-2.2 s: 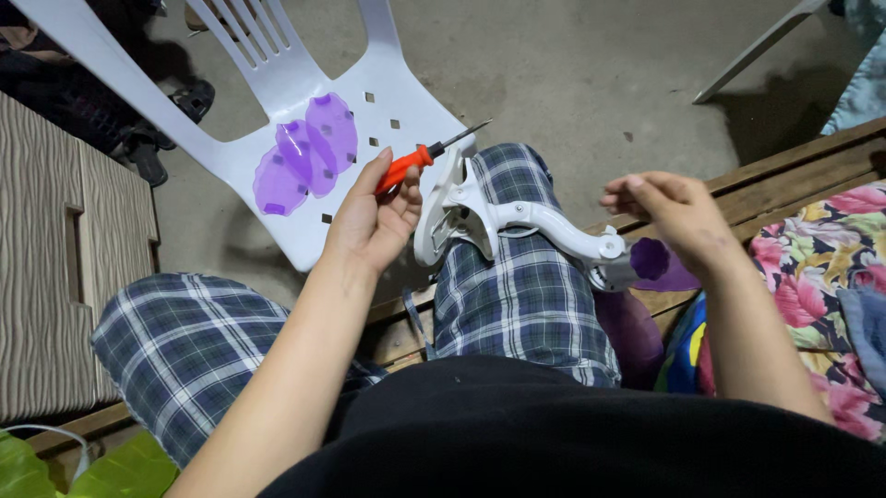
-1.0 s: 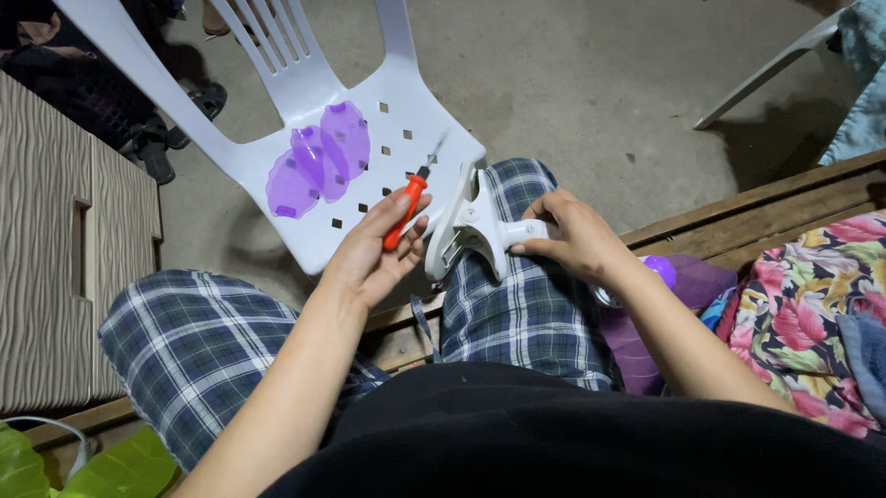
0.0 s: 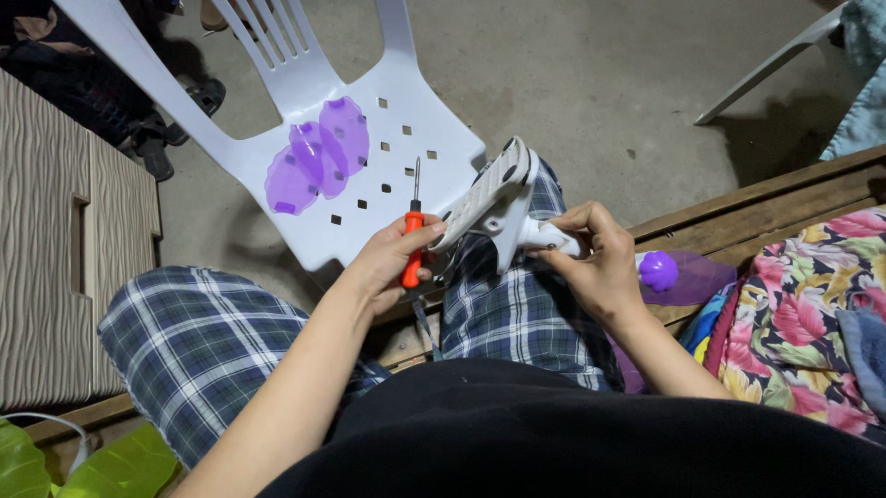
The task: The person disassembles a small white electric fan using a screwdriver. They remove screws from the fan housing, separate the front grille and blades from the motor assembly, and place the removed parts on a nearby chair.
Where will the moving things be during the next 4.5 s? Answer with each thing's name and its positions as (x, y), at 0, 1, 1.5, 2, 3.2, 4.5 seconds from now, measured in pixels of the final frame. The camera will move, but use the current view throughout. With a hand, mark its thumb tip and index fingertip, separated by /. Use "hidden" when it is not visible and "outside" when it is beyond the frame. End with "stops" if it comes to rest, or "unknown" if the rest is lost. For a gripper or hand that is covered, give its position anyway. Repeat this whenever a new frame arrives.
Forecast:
orange-handled screwdriver: (414, 221) (441, 191) (431, 227) (436, 226) (434, 160) (438, 147)
small white clip-on fan with purple blades: (554, 238) (563, 207) (535, 214) (537, 228) (578, 209) (576, 199)
left hand: (441, 226)/(442, 225) (471, 175)/(472, 191) (453, 197)/(457, 204) (451, 192)/(457, 188) (468, 171)/(469, 178) (452, 163)/(429, 172)
right hand: (538, 248)/(558, 228) (560, 215)/(550, 184) (523, 217)/(509, 186) (520, 208)/(510, 204) (600, 236)/(599, 231) (609, 147)/(588, 212)

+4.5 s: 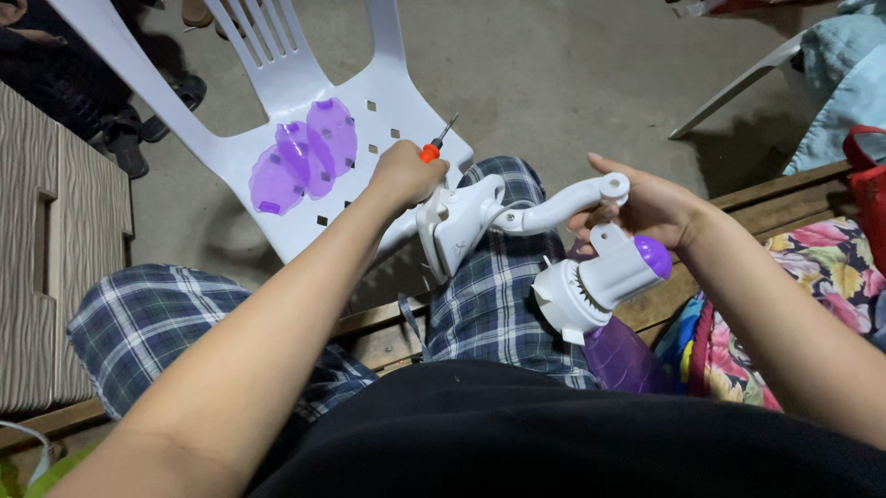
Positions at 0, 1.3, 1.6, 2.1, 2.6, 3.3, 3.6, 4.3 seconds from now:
orange-handled screwdriver: (431, 151) (408, 172) (422, 159) (436, 143) (417, 161) (418, 166) (442, 147) hidden
small white clip-on fan with purple blades: (565, 206) (552, 169) (572, 154) (594, 158) (546, 238) (544, 240) (535, 244) (530, 243)
left hand: (444, 167)/(421, 176) (426, 184)/(415, 199) (447, 170)/(434, 191) (461, 158)/(454, 176) (440, 170)/(416, 187) (443, 175)/(419, 197) (468, 158)/(438, 177) (467, 234)/(442, 238)
right hand: (598, 156)/(577, 218) (639, 158)/(601, 173) (685, 115)/(640, 143) (716, 125)/(670, 149) (630, 242)/(623, 275) (604, 254)/(609, 210) (511, 256)/(531, 225) (507, 265)/(541, 259)

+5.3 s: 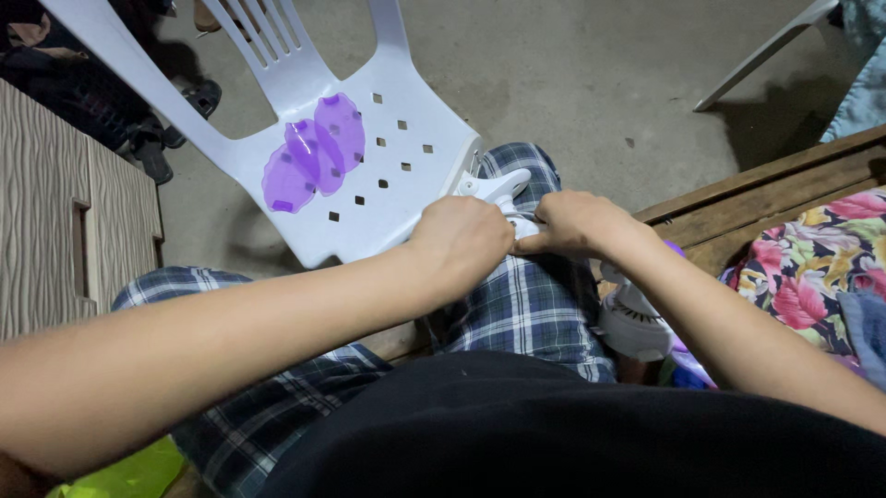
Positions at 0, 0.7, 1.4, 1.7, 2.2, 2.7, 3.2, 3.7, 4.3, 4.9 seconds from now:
orange-handled screwdriver: hidden hidden (495, 241) (495, 237) (482, 235) hidden hidden hidden (489, 242) (474, 246)
left hand: (486, 244)/(481, 248) (484, 240)/(479, 236) (501, 228)/(490, 257) (496, 240)/(489, 242) (504, 222)/(490, 241) (495, 246)/(492, 237) (506, 247)/(496, 238) (504, 245)/(489, 241) (498, 229)/(480, 261) (489, 236)/(503, 239)

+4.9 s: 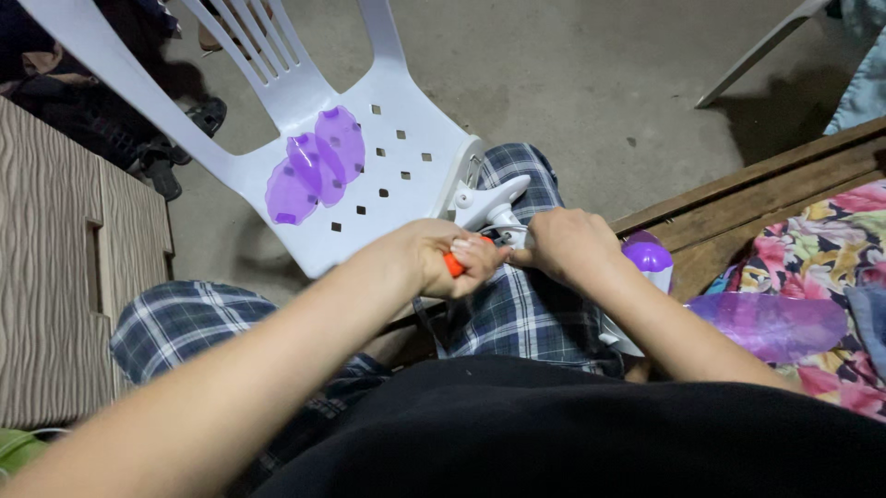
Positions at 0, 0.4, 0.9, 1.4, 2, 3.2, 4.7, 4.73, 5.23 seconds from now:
orange-handled screwdriver: (468, 255) (471, 232) (492, 225) (482, 234) (476, 223) (480, 192) (484, 147) (484, 146) (343, 143)
small white clip-on fan with purple blades: (526, 239) (538, 244) (540, 243) (545, 245) (551, 242) (554, 238) (592, 211) (592, 210) (596, 189)
left hand: (483, 245)/(496, 247) (460, 242)/(453, 234) (476, 243)/(476, 236) (478, 223)/(467, 233) (476, 235)/(477, 197) (485, 170)/(469, 148) (501, 132)/(477, 132) (500, 130)/(476, 130) (344, 85)/(350, 99)
right hand: (508, 264)/(550, 254) (514, 265)/(548, 259) (533, 251)/(510, 234) (535, 254)/(518, 234) (537, 243)/(520, 231) (535, 237)/(516, 230) (567, 200)/(543, 211) (566, 200)/(541, 212) (569, 172)/(541, 181)

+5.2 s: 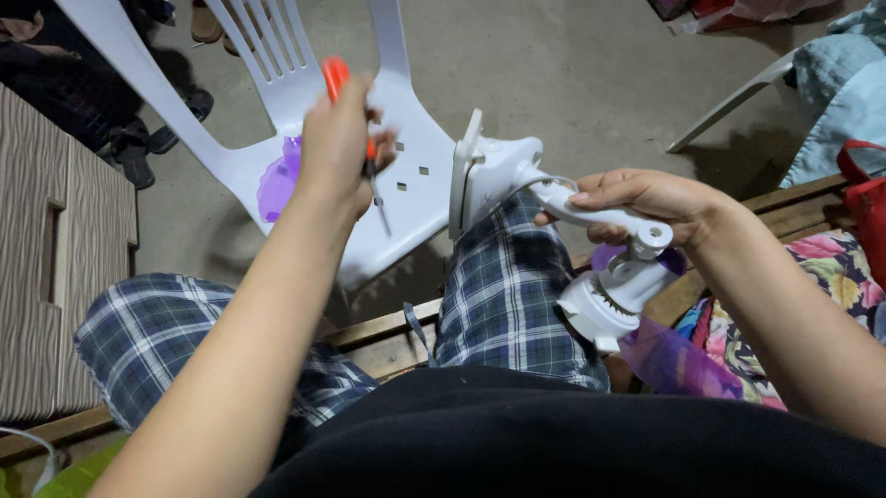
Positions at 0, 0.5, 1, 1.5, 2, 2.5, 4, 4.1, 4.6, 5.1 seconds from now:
orange-handled screwdriver: (360, 141) (446, 218) (374, 159) outside outside outside (396, 235) (378, 232) (345, 31) (374, 149)
small white clip-on fan with purple blades: (601, 214) (602, 182) (615, 182) (602, 197) (595, 208) (585, 218) (585, 207) (583, 209) (565, 225) (556, 230)
left hand: (370, 84)/(372, 98) (469, 231)/(467, 210) (407, 178)/(402, 181) outside outside outside (419, 236)/(412, 228) (398, 222)/(394, 212) (344, 52)/(359, 38) (381, 160)/(386, 148)
right hand: (578, 195)/(547, 201) (582, 158)/(552, 168) (594, 166)/(575, 170) (597, 201)/(550, 189) (586, 213)/(547, 205) (570, 225)/(530, 218) (571, 208)/(542, 205) (567, 211)/(540, 209) (546, 228)/(515, 227) (534, 230)/(510, 235)

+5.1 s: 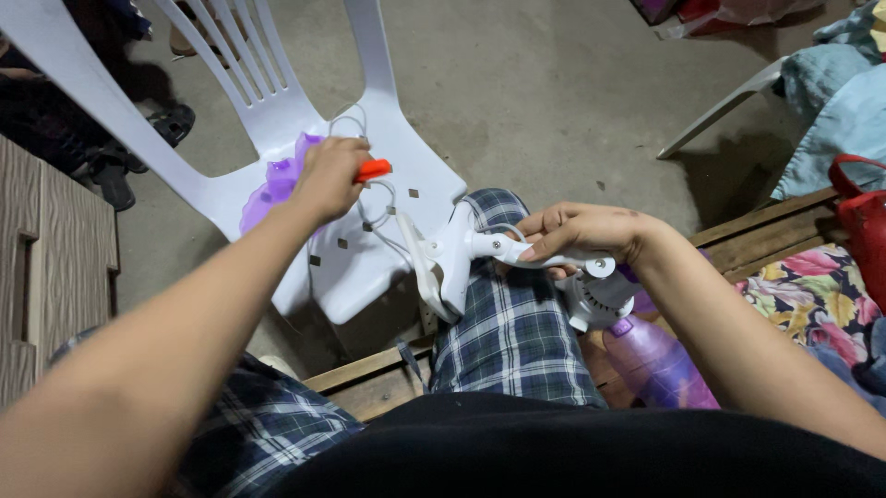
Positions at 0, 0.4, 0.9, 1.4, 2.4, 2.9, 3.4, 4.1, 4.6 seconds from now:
orange-handled screwdriver: (360, 172) (334, 184) (448, 240) (451, 244) (464, 238) (473, 242) (436, 244) (453, 240) (438, 236)
small white clip-on fan with purple blades: (547, 256) (536, 254) (533, 257) stops
left hand: (367, 183)/(372, 170) (310, 133)/(354, 182) (450, 247)/(451, 229) (450, 262)/(452, 238) (455, 251)/(456, 240) (460, 249)/(454, 241) (429, 238)/(440, 247) (446, 244)/(424, 236) (431, 244)/(412, 216)
right hand: (525, 258)/(500, 261) (517, 254)/(495, 256) (512, 254)/(492, 258) (513, 256)/(493, 259) (514, 254)/(499, 253) (506, 258)/(496, 258) stops

